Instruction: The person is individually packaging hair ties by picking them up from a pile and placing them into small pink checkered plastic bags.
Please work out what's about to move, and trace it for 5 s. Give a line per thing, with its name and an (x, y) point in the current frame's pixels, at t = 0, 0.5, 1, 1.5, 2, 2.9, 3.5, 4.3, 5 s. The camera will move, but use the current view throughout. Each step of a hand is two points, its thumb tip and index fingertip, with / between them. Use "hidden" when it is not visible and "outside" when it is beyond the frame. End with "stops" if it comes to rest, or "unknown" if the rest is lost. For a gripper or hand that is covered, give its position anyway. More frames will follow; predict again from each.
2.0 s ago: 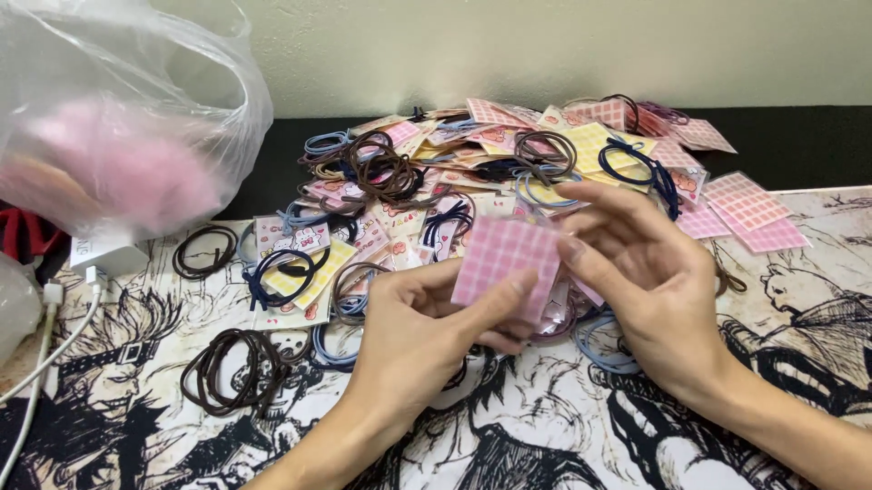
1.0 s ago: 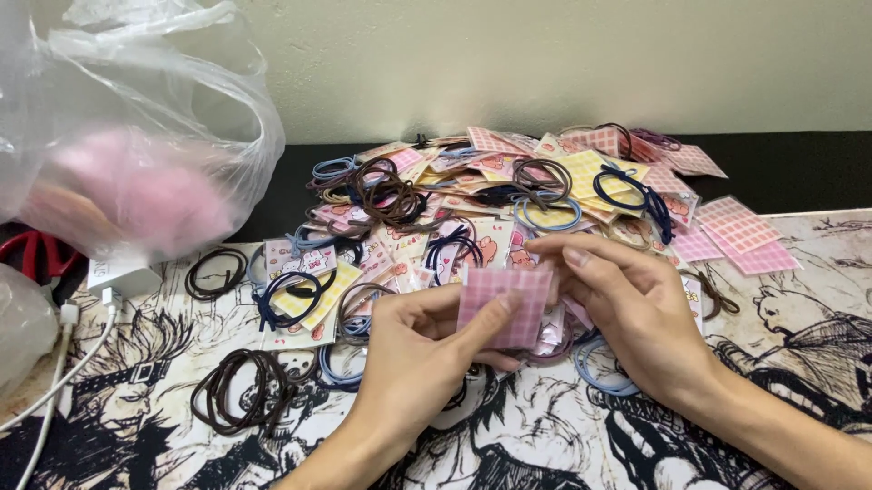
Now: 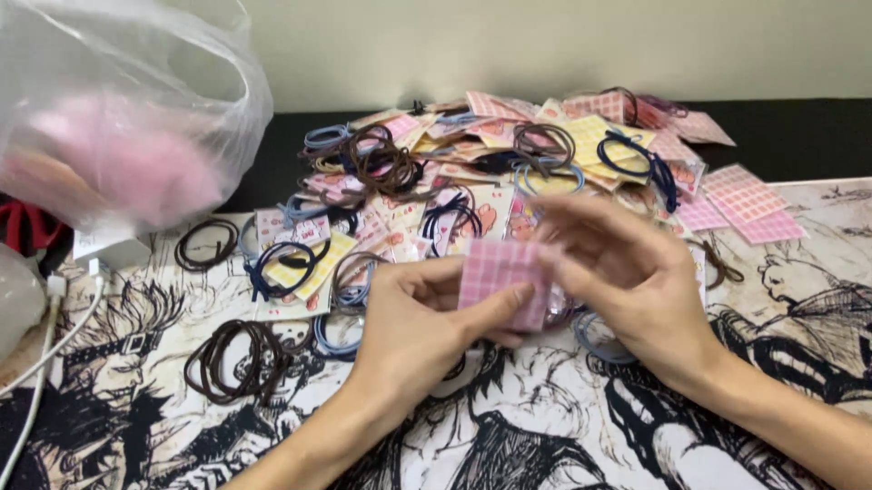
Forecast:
bright pink checkered small bag: (504, 283) (483, 277) (484, 284) (497, 280) (512, 271) (513, 100) hidden hidden hidden
navy knotted hair tie: (450, 218) (450, 218) (450, 218) (450, 218) (450, 218) hidden hidden (429, 228) (527, 166)
left hand: (527, 304)/(524, 270) (502, 260)/(507, 247) (500, 261)/(505, 253) (472, 237)/(487, 238) (471, 239)/(475, 216) unknown
right hand: (550, 270)/(536, 214) (553, 276)/(526, 253) (554, 269)/(524, 272) (569, 258)/(543, 265) (585, 248)/(556, 254) (559, 70)/(527, 73) outside (437, 209)/(439, 211) (569, 156)/(548, 146)

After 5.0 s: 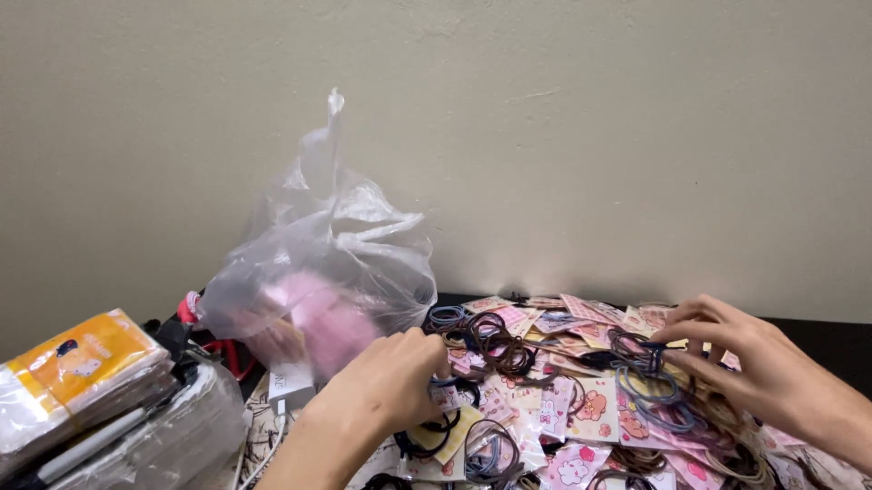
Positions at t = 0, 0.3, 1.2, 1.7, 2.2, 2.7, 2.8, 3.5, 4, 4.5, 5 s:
salmon checkered small bag: hidden hidden hidden (422, 312) (429, 299) (565, 374) (586, 395) (637, 460) (640, 461) (649, 465) (648, 455)
purple hair tie: hidden hidden hidden hidden (472, 277) (684, 407) (692, 443) outside outside outside (702, 487)
navy knotted hair tie: (640, 365) (656, 371) (667, 378) stops
left hand: (417, 404)/(434, 384) (410, 401)/(421, 396) (411, 357)/(446, 343) (426, 313)/(430, 323) (424, 296)/(436, 221) (568, 387)/(518, 308) (587, 407)/(533, 328) (640, 473)/(645, 449) (650, 479)/(648, 449) outside/(663, 465) (659, 483)/(660, 461)
right hand: (672, 359)/(650, 346) (665, 363)/(648, 351) (469, 328)/(469, 328) (452, 326)/(455, 316) (474, 274)/(469, 276) (664, 403)/(664, 359) (672, 434)/(682, 394) (655, 472)/(650, 460) (674, 460)/(667, 444) stops

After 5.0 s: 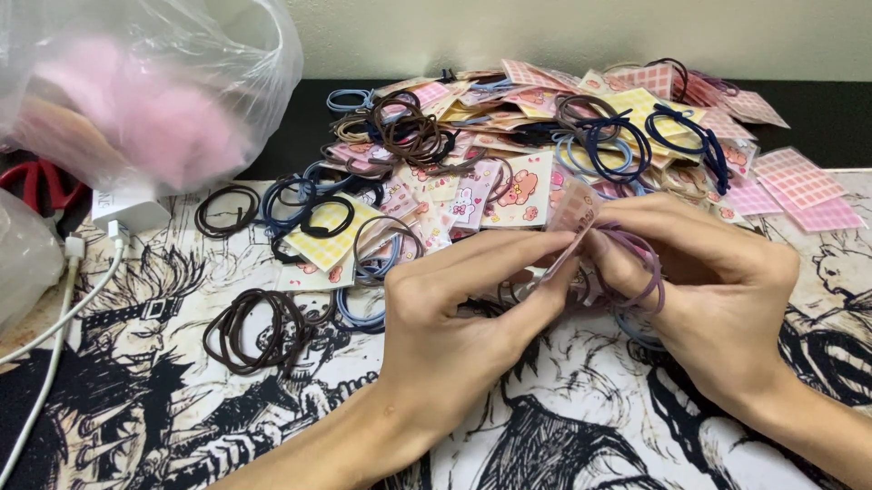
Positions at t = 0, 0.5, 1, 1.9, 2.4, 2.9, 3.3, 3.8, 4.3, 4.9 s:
salmon checkered small bag: (567, 237) (571, 241) (565, 227) (509, 275) (507, 262) (496, 253) (507, 256) (529, 261) (498, 246) (535, 275)
purple hair tie: (629, 268) (630, 263) (658, 242) (649, 272) (648, 288) (650, 329) (611, 278) (611, 272) (584, 246) hidden
left hand: (572, 267)/(577, 239) (557, 261)/(565, 238) (537, 247)/(543, 223) (552, 252)/(563, 216) (550, 255)/(563, 219) (543, 246)/(544, 219) (553, 263)/(563, 241) (567, 280)/(569, 222) (544, 247)/(536, 203) (585, 297)/(584, 221)
right hand: (596, 246)/(593, 224) (601, 236)/(597, 222) (624, 206)/(617, 194) (611, 232)/(607, 216) (604, 244)/(601, 230) (603, 274)/(604, 252) (580, 248)/(574, 216) (585, 263)/(593, 223) (627, 231)/(579, 210) (581, 269)/(550, 266)

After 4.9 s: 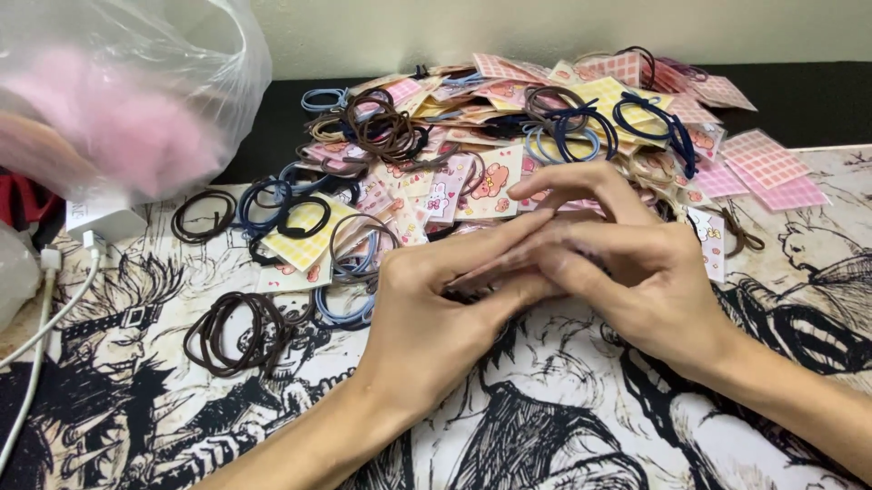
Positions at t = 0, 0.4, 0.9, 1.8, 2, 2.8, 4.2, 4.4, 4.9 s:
salmon checkered small bag: (504, 263) (537, 217) (547, 224) (517, 238) (515, 238) (531, 263) (514, 236) (506, 225) (496, 251)
left hand: (552, 282)/(547, 208) (517, 245)/(505, 203) (519, 246)/(514, 210) (523, 244)/(524, 208) (521, 240)/(528, 221) (542, 264)/(547, 252) (523, 249)/(527, 225) (516, 236)/(521, 212) (515, 230)/(516, 214)
right hand: (547, 255)/(519, 253) (557, 239)/(529, 225) (538, 270)/(507, 236) (563, 219)/(551, 182) (569, 214)/(554, 187) (579, 207)/(542, 210) (582, 219)/(570, 173) (582, 212)/(554, 201) (570, 235)/(543, 221)

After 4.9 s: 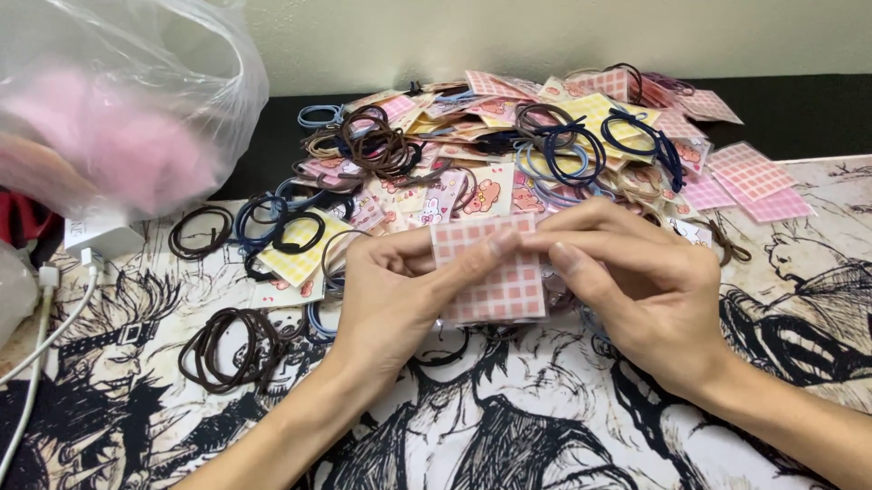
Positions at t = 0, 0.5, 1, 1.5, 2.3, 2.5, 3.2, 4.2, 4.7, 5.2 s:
salmon checkered small bag: (488, 269) (483, 265) (494, 253) (460, 117) hidden hidden hidden hidden hidden hidden
navy knotted hair tie: (572, 154) (572, 154) (572, 154) (572, 154) (572, 154) (572, 154) (572, 154) (572, 154) (562, 169) (577, 164)
rose pink checkered small bag: hidden hidden hidden hidden hidden hidden (245, 162) outside outside (495, 250)
left hand: (505, 250)/(507, 232) (495, 241)/(499, 230) (473, 217)/(478, 249) (309, 71)/(338, 102) unknown
right hand: (559, 254)/(533, 239) (563, 249)/(530, 244) (568, 239)/(536, 236) (388, 18)/outside outside outside (350, 176)/(349, 180) (513, 88)/(538, 93) (522, 145)/(542, 131) (576, 143)/(561, 129)

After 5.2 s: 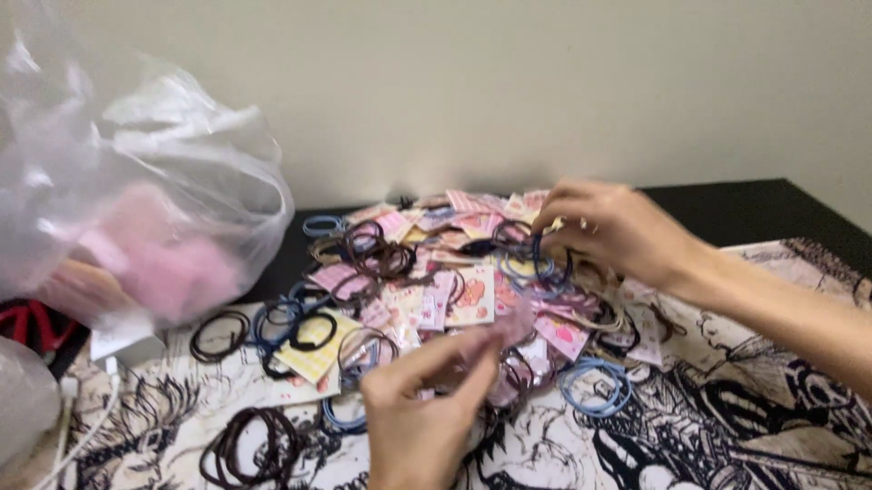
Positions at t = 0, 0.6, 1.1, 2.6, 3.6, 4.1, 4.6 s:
navy knotted hair tie: (548, 259) (535, 350) (551, 337) (557, 350) (566, 349) (577, 338) (587, 337)
rose pink checkered small bag: (499, 335) (501, 317) (509, 326) (515, 332) (514, 326) (514, 321) (503, 325)
left hand: (499, 357)/(492, 329) (499, 332)/(496, 306) (516, 340)/(515, 314) (517, 355)/(524, 333) (527, 348)/(529, 323) (516, 335)/(523, 317) (496, 330)/(496, 305)
right hand: (546, 246)/(534, 236) (537, 328)/(540, 308) (538, 316)/(539, 296) (533, 327)/(536, 311) (536, 323)/(538, 313) (544, 307)/(546, 299) (560, 303)/(562, 296)

